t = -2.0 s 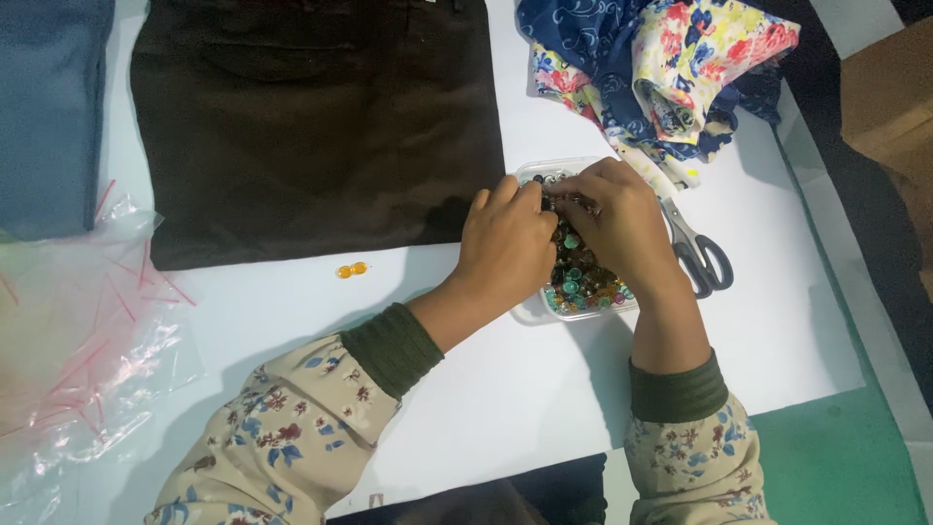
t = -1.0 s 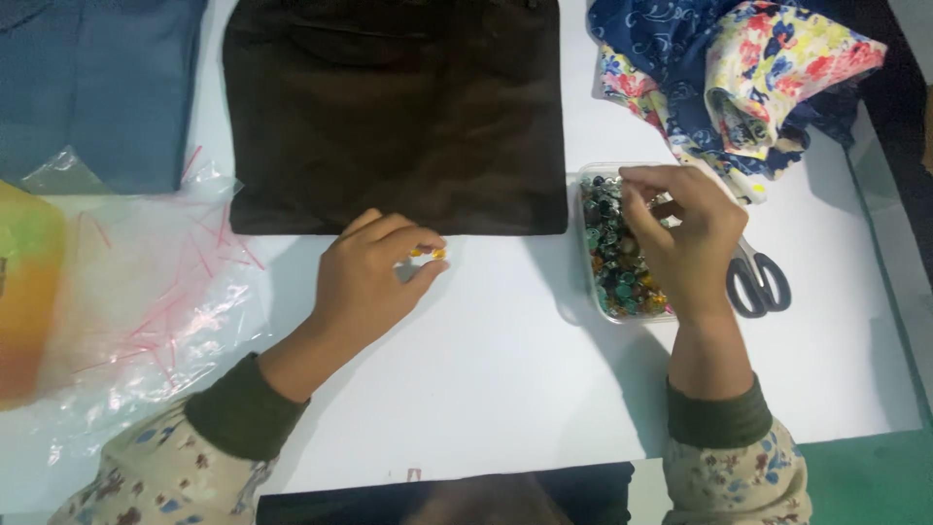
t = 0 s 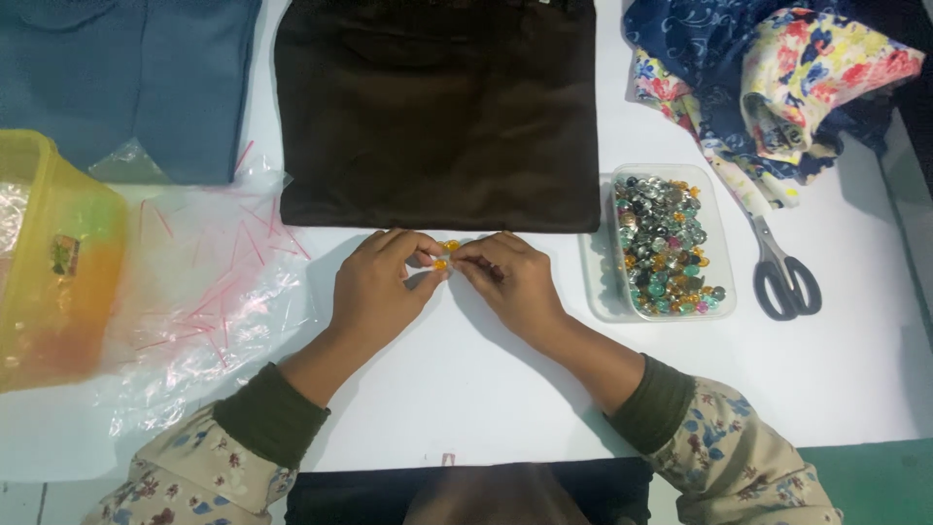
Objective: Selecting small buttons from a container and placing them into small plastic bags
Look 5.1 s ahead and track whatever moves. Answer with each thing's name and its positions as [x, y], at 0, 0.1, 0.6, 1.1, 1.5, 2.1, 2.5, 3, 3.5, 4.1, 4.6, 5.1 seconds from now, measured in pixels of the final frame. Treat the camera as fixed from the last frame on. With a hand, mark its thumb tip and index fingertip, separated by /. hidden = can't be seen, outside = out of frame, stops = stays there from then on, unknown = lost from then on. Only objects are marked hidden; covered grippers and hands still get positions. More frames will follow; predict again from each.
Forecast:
left hand: [437, 277]/[438, 258] [443, 277]/[442, 259] [510, 298]/[516, 309] [645, 253]/[652, 247] [637, 260]/[644, 262] [644, 245]/[661, 234] [655, 260]/[661, 231] [530, 270]/[520, 252] [435, 280]/[425, 271] [438, 292]/[430, 269] [604, 293]/[619, 286] [630, 282]/[632, 271]
right hand: [461, 263]/[458, 258] [462, 264]/[459, 257] [498, 252]/[494, 246] [696, 247]/[692, 236] [659, 273]/[664, 254] [648, 275]/[660, 258] [662, 258]/[674, 248] [536, 286]/[536, 270] [458, 274]/[457, 277] [463, 273]/[454, 274] [632, 262]/[632, 245] [661, 268]/[662, 252]

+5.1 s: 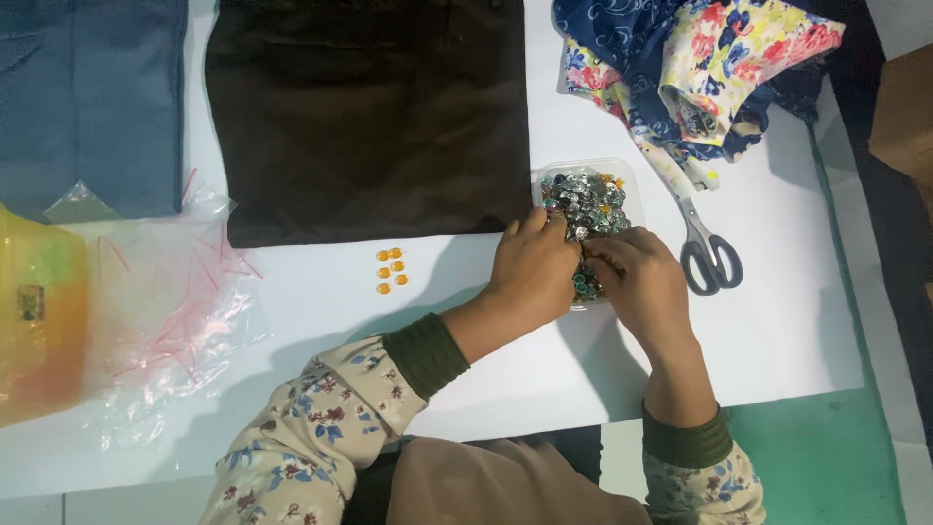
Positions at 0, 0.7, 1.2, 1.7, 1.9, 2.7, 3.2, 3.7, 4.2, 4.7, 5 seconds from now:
small clear zip bag: hidden hidden hidden hidden hidden hidden hidden [113, 339] [229, 306] [331, 272] [330, 272]
left hand: [563, 272]/[565, 262] [553, 269]/[552, 265] [373, 308]/[373, 304] [377, 297]/[368, 300] [373, 296]/[362, 303] [113, 354]/[88, 335] [124, 322]/[126, 317] [44, 353]/[50, 346] [219, 325]/[185, 299] [334, 258]/[328, 258] [333, 257]/[319, 265]
right hand: [591, 258]/[591, 244] [582, 249]/[595, 236] [411, 304]/[399, 300] [400, 304]/[391, 298] [394, 303]/[384, 299] [173, 334]/[125, 326] [176, 308]/[170, 302] [150, 315]/[140, 308] [258, 300]/[252, 272] [343, 261]/[340, 225] [337, 275]/[331, 261]

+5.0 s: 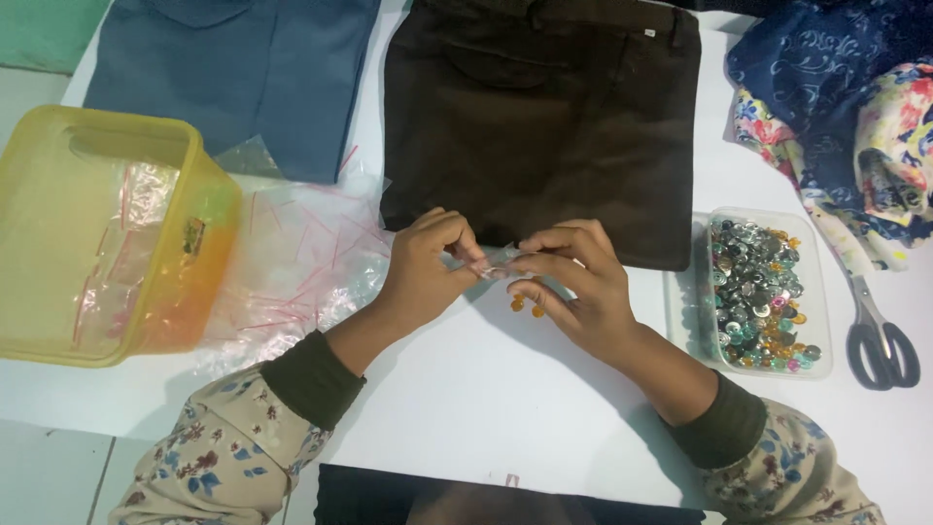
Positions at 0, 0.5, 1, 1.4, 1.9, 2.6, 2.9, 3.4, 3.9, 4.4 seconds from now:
small clear zip bag: [496, 271] [495, 284] [501, 280] [472, 240] [474, 237] [490, 253] [481, 240] [511, 276] [492, 246] [493, 247]
left hand: [490, 258]/[478, 262] [520, 319]/[514, 264] [512, 320]/[510, 244] [490, 269]/[471, 202] [497, 264]/[470, 198] [511, 293]/[488, 212] [499, 272]/[472, 199] [523, 311]/[511, 230] [507, 281]/[485, 206] [510, 281]/[488, 210]
right hand: [511, 276]/[513, 258] [511, 292]/[507, 294] [510, 295]/[502, 298] [530, 281]/[523, 268] [510, 313]/[503, 309] [541, 273]/[536, 268] [542, 318]/[531, 304] [532, 292]/[535, 282] stops

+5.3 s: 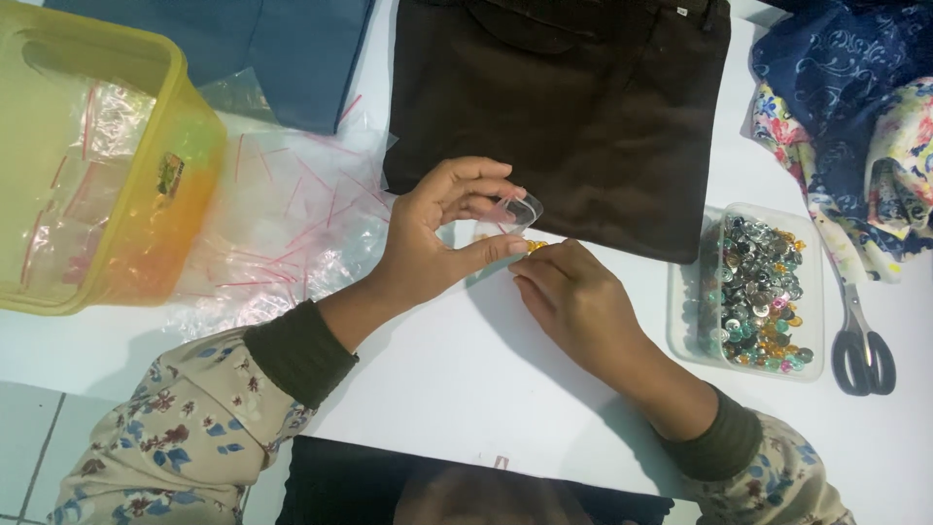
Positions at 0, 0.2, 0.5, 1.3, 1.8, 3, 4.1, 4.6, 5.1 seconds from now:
small clear zip bag: [512, 214] [512, 215] [518, 221] [516, 219] [532, 246] [524, 229] [520, 228] [524, 231] [516, 228]
left hand: [527, 247]/[506, 174] [524, 248]/[505, 174] [533, 259]/[514, 174] [529, 253]/[509, 173] [543, 282]/[532, 192] [534, 264]/[513, 181] [529, 261]/[514, 181] [533, 266]/[519, 184] [522, 245]/[510, 178]
right hand: [523, 276]/[516, 270] [521, 277]/[518, 272] [560, 248]/[554, 245] [546, 267]/[544, 257] [568, 254]/[570, 250] [563, 241]/[558, 236] [566, 226]/[563, 223] [573, 237]/[569, 227] [528, 256]/[520, 257]

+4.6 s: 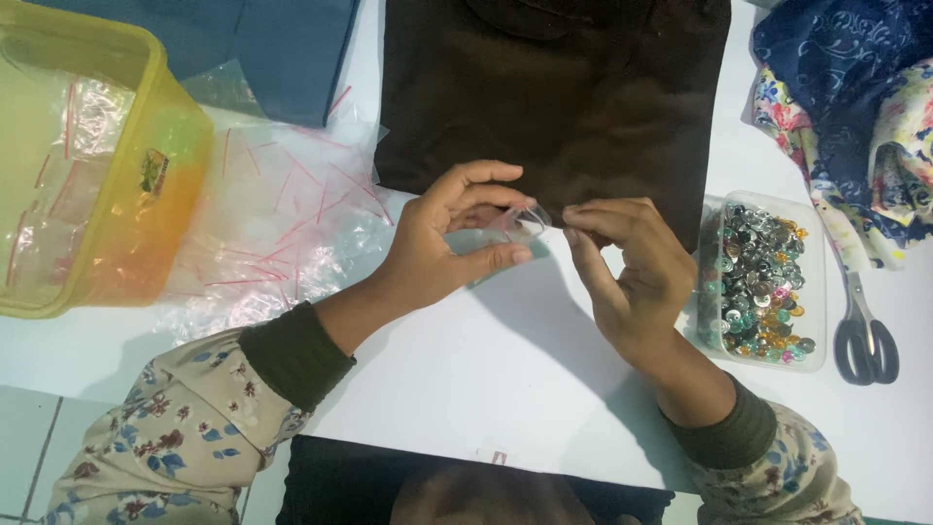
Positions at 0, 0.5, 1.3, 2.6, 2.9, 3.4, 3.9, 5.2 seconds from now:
small clear zip bag: [522, 222] [513, 218] [514, 250] [498, 277] [478, 243] [32, 209] [91, 179] hidden
left hand: [531, 257]/[516, 173] [520, 236]/[506, 167] [527, 254]/[528, 185] [515, 236]/[508, 239] [466, 207]/[473, 213] outside outside [561, 274]/[565, 259]
right hand: [572, 227]/[567, 216] [527, 247]/[518, 248] [549, 243]/[539, 224] [525, 250]/[536, 212] [537, 214]/[549, 182] [101, 177]/[122, 172] [143, 175]/[145, 153] [622, 259]/[619, 241]

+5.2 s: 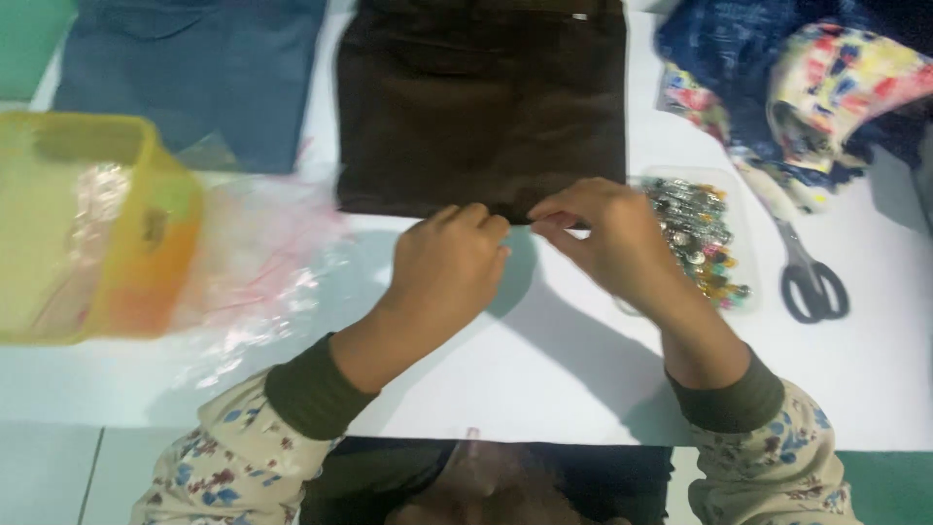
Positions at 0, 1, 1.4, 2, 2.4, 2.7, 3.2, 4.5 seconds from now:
amber button: hidden hidden hidden hidden [664, 215] [548, 251] hidden [490, 226]
amber button: hidden hidden hidden hidden hidden [519, 243] [465, 233] [476, 227]
left hand: [494, 252]/[496, 238] [673, 289]/[679, 265] [679, 252]/[686, 242] [685, 252]/[692, 234] [638, 232]/[643, 214] [513, 249]/[514, 239] [456, 241]/[464, 224] [690, 260]/[689, 246]
right hand: [539, 229]/[534, 214] [701, 294]/[705, 273] [709, 254]/[712, 235] [712, 252]/[715, 233] [659, 228]/[669, 214] [554, 259]/[550, 246] [500, 227]/[499, 231] [724, 245]/[711, 229]

